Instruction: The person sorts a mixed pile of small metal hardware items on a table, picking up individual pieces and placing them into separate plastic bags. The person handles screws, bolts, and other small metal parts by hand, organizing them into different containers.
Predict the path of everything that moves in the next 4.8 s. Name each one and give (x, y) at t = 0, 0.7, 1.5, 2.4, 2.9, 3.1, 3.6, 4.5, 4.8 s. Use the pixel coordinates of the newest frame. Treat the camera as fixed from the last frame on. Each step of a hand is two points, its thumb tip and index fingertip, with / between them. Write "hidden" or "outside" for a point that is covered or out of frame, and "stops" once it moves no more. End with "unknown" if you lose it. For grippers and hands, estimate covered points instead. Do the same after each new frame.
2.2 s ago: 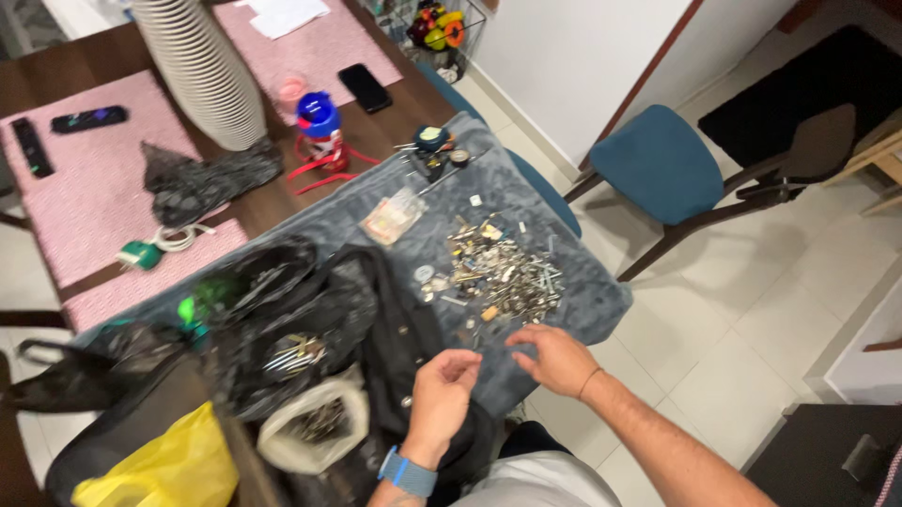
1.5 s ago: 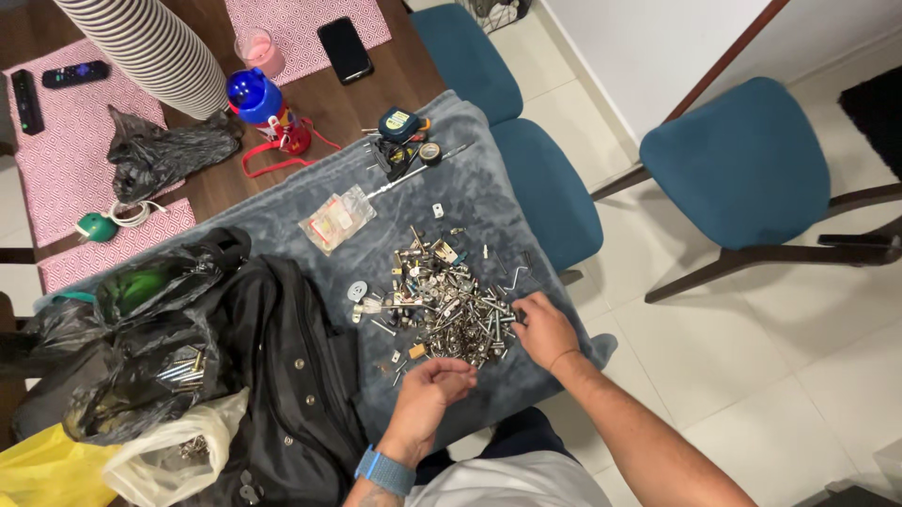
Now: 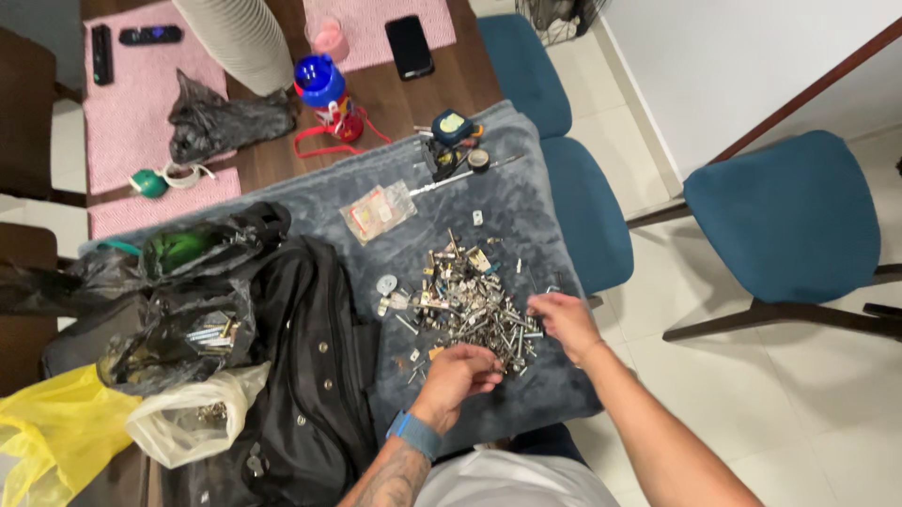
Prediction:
bunch of long silver bolts: hidden hidden hidden (543, 348) (499, 351) (485, 366) (477, 366) (456, 360) (419, 385)
small dark metal screws: hidden hidden hidden hidden hidden hidden hidden (520, 289) (496, 298)
left hand: (488, 361)/(493, 358) (484, 315)/(514, 332) (483, 339)/(490, 352) (484, 331)/(502, 345) (481, 321)/(504, 337) (487, 331)/(497, 356) (480, 331)/(493, 352) (454, 325)/(470, 345) (409, 341)/(432, 364)
right hand: (533, 302)/(530, 305) (554, 301)/(530, 307) (550, 318)/(547, 318) (546, 347)/(536, 341) (518, 355)/(506, 339) (561, 315)/(563, 308) (550, 277)/(563, 274) (526, 281)/(518, 284) (507, 284)/(486, 279)

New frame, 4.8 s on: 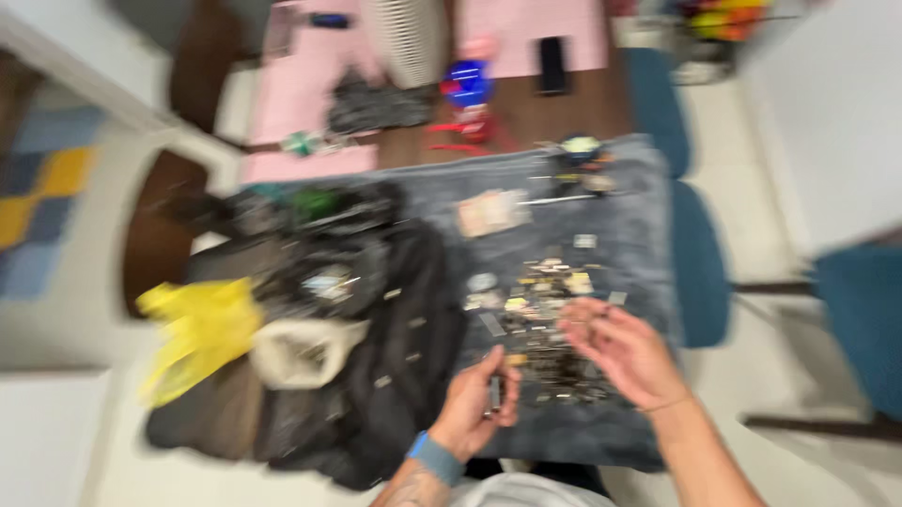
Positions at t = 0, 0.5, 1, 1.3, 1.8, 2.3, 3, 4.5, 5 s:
bunch of long silver bolts: (495, 393) (320, 391) (228, 332) (232, 307) (235, 299) (237, 301) (296, 354) hidden hidden
small dark metal screws: (592, 331) (378, 317) (342, 284) (353, 201) hidden hidden hidden hidden hidden
left hand: (494, 349)/(512, 377) (316, 344)/(332, 369) (221, 297)/(240, 305) (229, 269)/(243, 278) (234, 265)/(257, 268) (223, 269)/(257, 261) (293, 327)/(306, 322) (442, 373)/(443, 367) (517, 396)/(514, 388)
right hand: (607, 321)/(585, 309) (375, 286)/(361, 304) (335, 266)/(330, 263) (348, 207)/(346, 202) (318, 198)/(313, 189) (260, 300)/(260, 289) (296, 345)/(302, 326) (519, 378)/(524, 371) (618, 352)/(627, 334)

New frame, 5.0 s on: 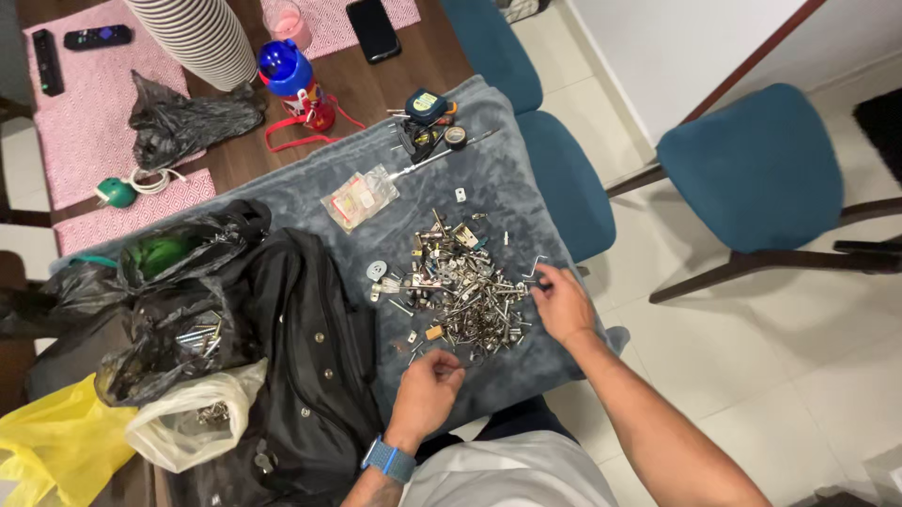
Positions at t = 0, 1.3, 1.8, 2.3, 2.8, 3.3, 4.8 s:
yellow plastic bag: (59, 448) (59, 448) (59, 448) (59, 448) (93, 423) outside (41, 461)
small white wall plug: (506, 237) (512, 259) (391, 310) (176, 401) hidden hidden hidden
left hand: (459, 371)/(454, 365) (465, 347)/(461, 346) (402, 329)/(405, 323) (69, 482)/(53, 488) outside/(11, 489) outside (404, 404)/(402, 400)
right hand: (536, 293)/(538, 274) (512, 260)/(510, 253) (407, 336)/(402, 327) (163, 413)/(165, 407) (124, 430)/(134, 424) (73, 485)/(81, 463) (447, 318)/(431, 323)

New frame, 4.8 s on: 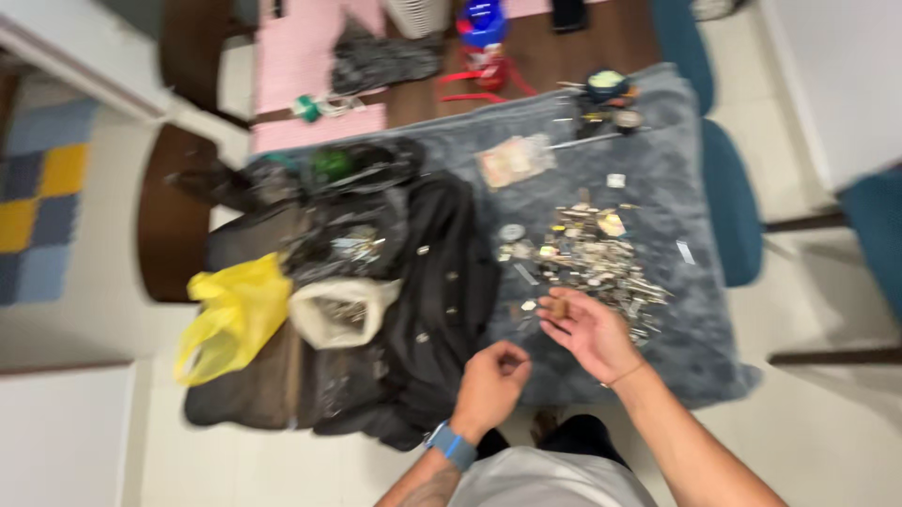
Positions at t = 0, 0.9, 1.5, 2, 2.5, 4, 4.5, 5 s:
small black plastic bag with handles: (240, 184) (240, 184) (240, 184) (240, 184) (241, 166) stops
round gray metal disc: (512, 232) (512, 232) (512, 232) (512, 232) (512, 232) (512, 232) (512, 232) (574, 244)
small brass-colored block: (555, 306) (402, 273) (390, 191) (369, 182) (214, 178) hidden hidden hidden
left hand: (527, 364)/(524, 359) (332, 281)/(331, 277) (322, 233)/(316, 224) (263, 218)/(254, 212) (221, 165)/(222, 166) (401, 299)/(406, 284) (492, 305)/(493, 301) (511, 325)/(510, 322)
right hand: (581, 302)/(563, 301) (388, 288)/(390, 271) (378, 206)/(381, 184) (357, 192)/(359, 180) (211, 184)/(208, 176) (429, 314)/(439, 291) (536, 239)/(540, 230) (559, 244)/(564, 245)

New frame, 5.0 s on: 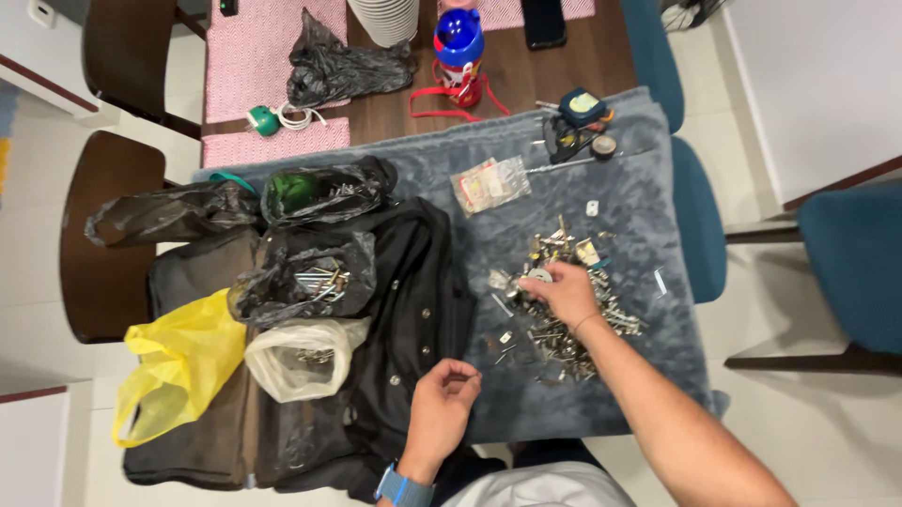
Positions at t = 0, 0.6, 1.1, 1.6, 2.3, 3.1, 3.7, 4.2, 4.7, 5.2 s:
small black plastic bag with handles: (176, 213) (176, 213) (176, 213) (163, 194) (186, 193) stops
round gray metal disc: (538, 277) (519, 299) (307, 261) hidden hidden hidden hidden hidden hidden hidden
left hand: (478, 380)/(477, 376) (499, 341)/(494, 330) (285, 289)/(283, 285) (137, 214)/(122, 196) (223, 285)/(223, 265) (495, 344)/(487, 321) (509, 348)/(509, 336) (516, 314)/(524, 312) (504, 337)/(508, 330) (524, 341)/(529, 337)
right hand: (524, 279)/(529, 278) (536, 308)/(526, 299) (318, 269)/(310, 257) (155, 184)/(156, 180) (312, 286)/(316, 274) (546, 326)/(548, 305) (513, 306)/(515, 301) (527, 336)/(525, 323) (556, 332)/(551, 310) (625, 315)/(628, 300)

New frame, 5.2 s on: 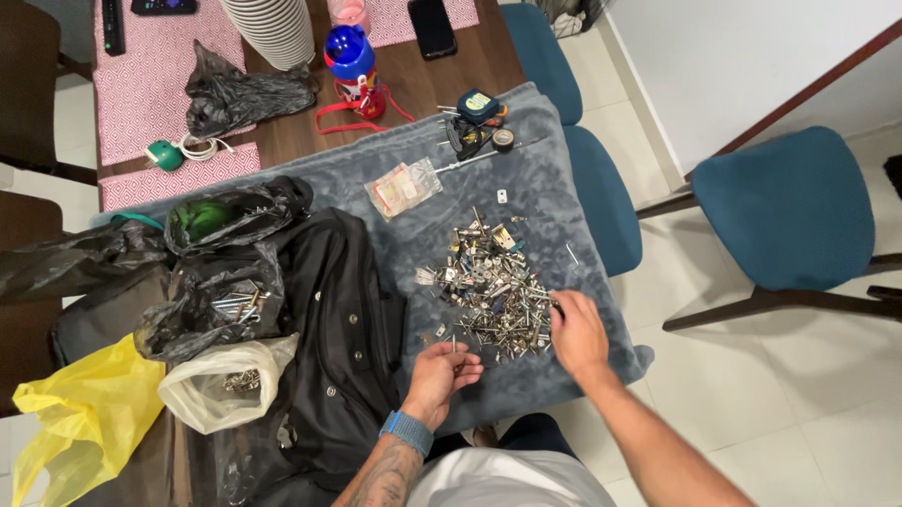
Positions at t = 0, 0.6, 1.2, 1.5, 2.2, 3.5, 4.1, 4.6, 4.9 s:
bunch of silver screws: (454, 346) (507, 325) (479, 337) (483, 333) (479, 341) (484, 343) (482, 345) (491, 346) (492, 347)
left hand: (461, 353)/(465, 348) (513, 322)/(517, 322) (489, 346)/(493, 336) (492, 342)/(497, 335) (488, 349)/(492, 342) (493, 353)/(498, 346) (493, 355)/(497, 349) (501, 355)/(505, 349) (502, 356)/(508, 350)
right hand: (550, 311)/(550, 296) (526, 334)/(524, 329) (514, 301)/(522, 296) (553, 297)/(549, 292) (520, 307)/(524, 298) (562, 287)/(563, 307) (567, 288)/(565, 299) (543, 319)/(548, 329) (530, 331)/(538, 333)

